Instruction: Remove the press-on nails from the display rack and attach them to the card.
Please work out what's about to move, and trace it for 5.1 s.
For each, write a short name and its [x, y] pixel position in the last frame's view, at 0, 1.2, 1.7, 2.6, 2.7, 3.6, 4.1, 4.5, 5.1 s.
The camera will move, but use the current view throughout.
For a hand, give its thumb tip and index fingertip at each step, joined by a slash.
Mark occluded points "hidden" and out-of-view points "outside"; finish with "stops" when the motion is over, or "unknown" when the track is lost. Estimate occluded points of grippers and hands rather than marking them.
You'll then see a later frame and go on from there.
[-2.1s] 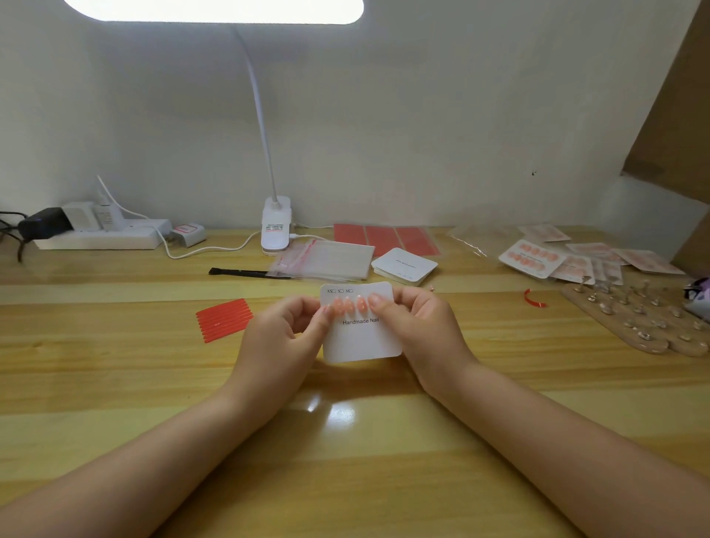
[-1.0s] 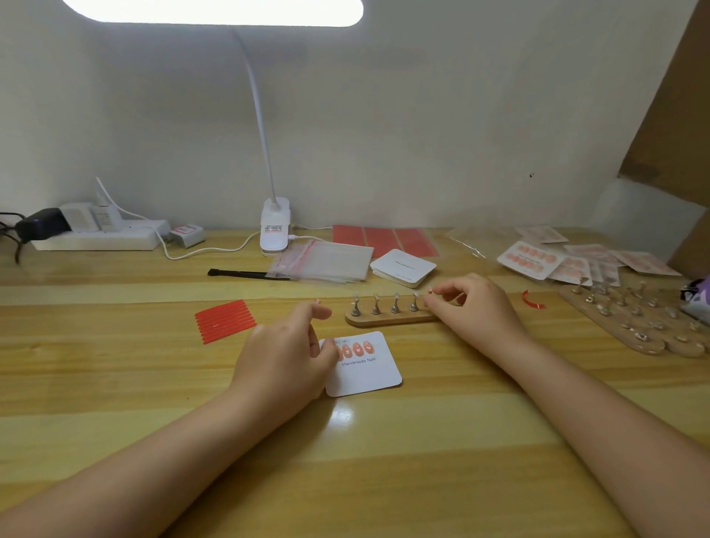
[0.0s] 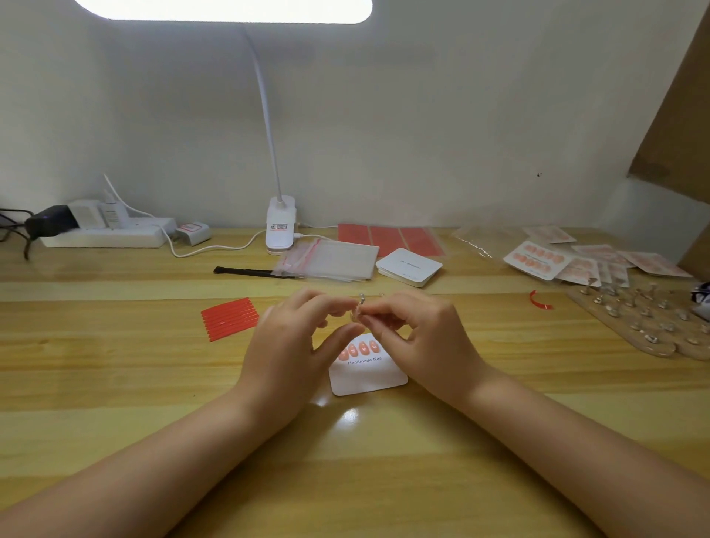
left hand: [360, 326]/[360, 304] [360, 324]/[356, 311] [350, 321]/[359, 304] [351, 324]/[343, 314] [353, 322]/[344, 317] [354, 307]/[351, 308] [349, 297]/[348, 305] [351, 306]/[347, 291] [346, 320]/[356, 313]
right hand: [365, 318]/[359, 309] [363, 321]/[359, 319] [363, 320]/[360, 317] [358, 324]/[359, 328] [359, 322]/[361, 329] [358, 311]/[360, 318] [363, 307]/[361, 313] [365, 312]/[365, 318] [349, 329]/[354, 330]

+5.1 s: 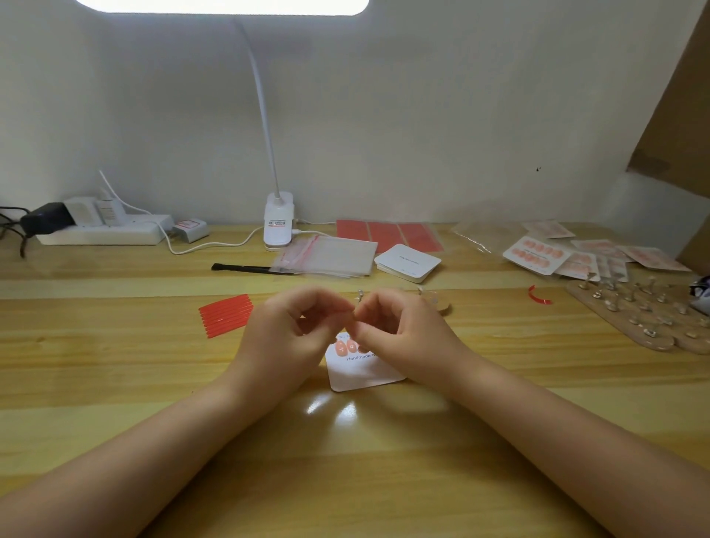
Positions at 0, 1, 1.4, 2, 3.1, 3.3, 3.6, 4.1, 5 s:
white nail display card: [365, 362] [365, 362] [365, 362] [365, 362] [365, 362] [365, 362] [365, 362] [365, 362] [359, 346]
left hand: [344, 316]/[355, 309] [295, 273]/[296, 265] [313, 280]/[324, 274] [312, 285]/[329, 291] [321, 291]/[337, 294] [322, 291]/[337, 296] [324, 290]/[338, 293] [337, 297]/[337, 294] [344, 323]/[351, 307]
right hand: [347, 325]/[352, 326] [397, 277]/[394, 273] [419, 260]/[424, 262] [430, 285]/[436, 280] [433, 297]/[433, 274] [432, 294]/[437, 263] [438, 267]/[438, 255] [371, 366]/[363, 317] [363, 367]/[373, 312]

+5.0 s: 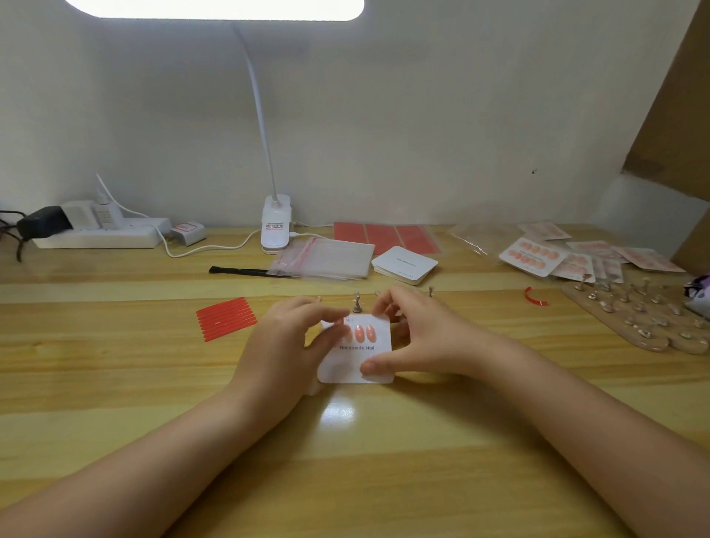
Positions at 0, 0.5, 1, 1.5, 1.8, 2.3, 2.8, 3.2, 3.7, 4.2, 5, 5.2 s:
white nail display card: [356, 348] [346, 318] [322, 295] [315, 297] [318, 294] [316, 296] [320, 281] [337, 297] [345, 312] [345, 315] stops
small pink press-on nail: hidden hidden hidden [330, 269] [335, 271] [334, 271] [349, 261] [368, 278] [373, 293] [373, 296] stops
left hand: [341, 325]/[348, 309] [325, 304]/[331, 299] [321, 263]/[322, 258] [328, 269]/[327, 261] [331, 270]/[330, 263] [331, 270]/[328, 262] [298, 252]/[280, 208] [314, 269]/[323, 268] [325, 286]/[331, 284] [326, 290]/[334, 286] [325, 295]/[332, 293] [322, 294]/[328, 291]
right hand: [360, 369]/[370, 315] [356, 316]/[363, 275] [334, 295]/[345, 252] [328, 296]/[321, 266] [331, 296]/[325, 264] [328, 295]/[323, 264] [351, 279]/[339, 256] [367, 273]/[356, 278] [369, 290]/[363, 292] [372, 292]/[363, 298] stops

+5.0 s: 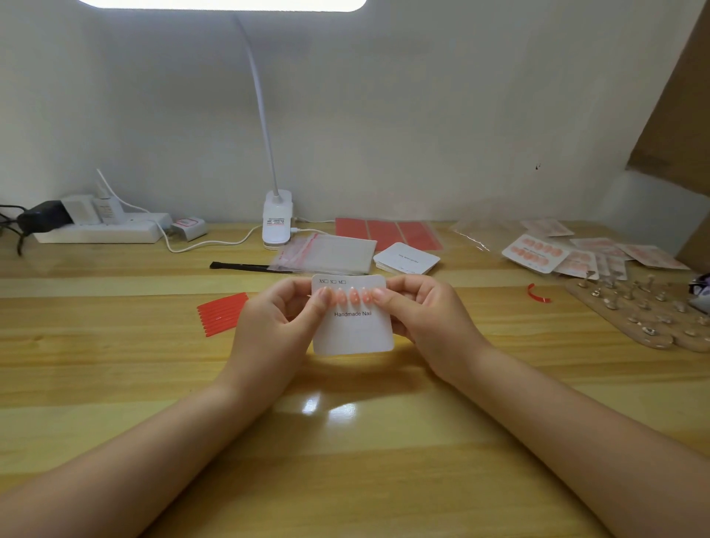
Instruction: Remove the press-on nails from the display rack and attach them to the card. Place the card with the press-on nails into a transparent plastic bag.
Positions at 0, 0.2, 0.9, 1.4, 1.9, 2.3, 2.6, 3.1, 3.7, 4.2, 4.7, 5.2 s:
white nail display card: [352, 314] [346, 314] [348, 320] [348, 326] [358, 350] [366, 367] [366, 367] [366, 367] [366, 367] [366, 367] [366, 367] [346, 331]
wooden nail rack with metal stands: hidden hidden hidden hidden [395, 312] [398, 311] [401, 313] [403, 313] [514, 324] [565, 303] stops
small metal nail stand: hidden hidden hidden [433, 290] [433, 290] [433, 290] [437, 297] [442, 306] hidden hidden hidden hidden
small pink press-on nail: [376, 296] [376, 297] [372, 303] [376, 317] [379, 332] [388, 351] [388, 351] [388, 351] [388, 351] [388, 351] [376, 336] [364, 321]
left hand: [327, 291]/[333, 289] [324, 289]/[330, 286] [317, 291]/[334, 297] [325, 300]/[333, 311] [338, 315]/[340, 304] [354, 330]/[344, 321] [341, 321]/[339, 314] [335, 319]/[337, 309] [335, 318]/[336, 310] [349, 319]/[336, 292] [364, 351]/[361, 315] [342, 334]/[330, 315]
right hand: [371, 294]/[366, 293] [371, 292]/[363, 297] [378, 288]/[364, 302] [366, 303]/[362, 305] [408, 266]/[403, 297] [400, 312]/[425, 263] [412, 316]/[421, 262] [410, 321]/[422, 269] [529, 347]/[542, 313] [574, 321]/[592, 303] [371, 307]/[385, 301] [337, 351]/[355, 296]

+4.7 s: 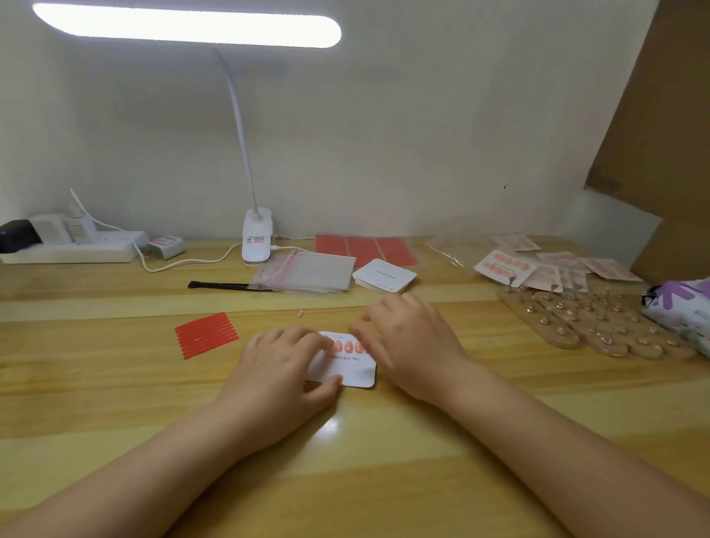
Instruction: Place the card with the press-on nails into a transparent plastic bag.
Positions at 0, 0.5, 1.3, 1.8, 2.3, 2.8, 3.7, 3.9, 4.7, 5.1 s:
white nail display card: [343, 359] [328, 350] [283, 333] [277, 332] [271, 332] [263, 331] [270, 318] [261, 325] [318, 367] [316, 372]
wooden nail rack with pink nails: hidden hidden hidden hidden hidden outside [200, 249] [201, 257] [271, 320] [282, 332]
small metal nail stand: hidden hidden hidden hidden hidden hidden [259, 238] [262, 245] [317, 304] [330, 315]
small pink press-on nail: [356, 353] [345, 339] [303, 320] hidden hidden hidden hidden hidden [348, 355] [346, 354]
large pink press-on nail: hidden hidden hidden hidden hidden hidden [257, 228] [260, 235] [317, 293] [329, 304]
left hand: [344, 369]/[341, 332] [322, 353]/[311, 333] outside unknown
right hand: [350, 325]/[364, 318] [318, 369]/[335, 314] [269, 356]/[302, 314] unknown

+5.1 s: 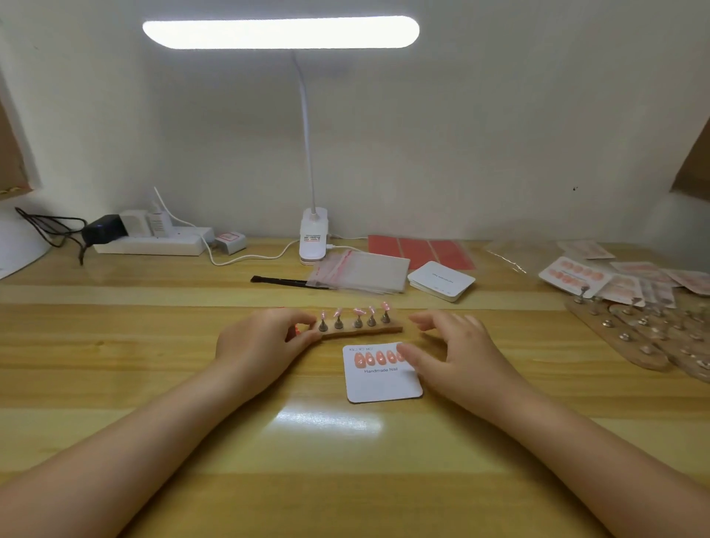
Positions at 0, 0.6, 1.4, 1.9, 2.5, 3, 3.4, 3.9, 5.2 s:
small metal nail stand: [386, 316] [391, 316] [398, 316] [367, 336] [384, 324] [397, 315] [398, 319] [397, 321] [397, 311]
large pink press-on nail: [386, 305] [391, 308] [396, 307] [360, 329] [354, 332] [343, 325] [345, 328] [347, 330] [363, 339]
left hand: [321, 322]/[318, 312] [325, 326]/[321, 317] [321, 314]/[319, 298] [363, 342]/[357, 322] [358, 345]/[349, 331] [351, 340]/[344, 324] [354, 342]/[345, 326] [357, 345]/[348, 330] [367, 351]/[361, 323]
right hand: [399, 343]/[403, 313] [386, 318]/[388, 315] [399, 317]/[393, 315] [371, 334]/[361, 327] [366, 340]/[362, 339] [394, 315]/[395, 318] [389, 323]/[394, 318] [390, 325]/[394, 318] [359, 317]/[358, 345]

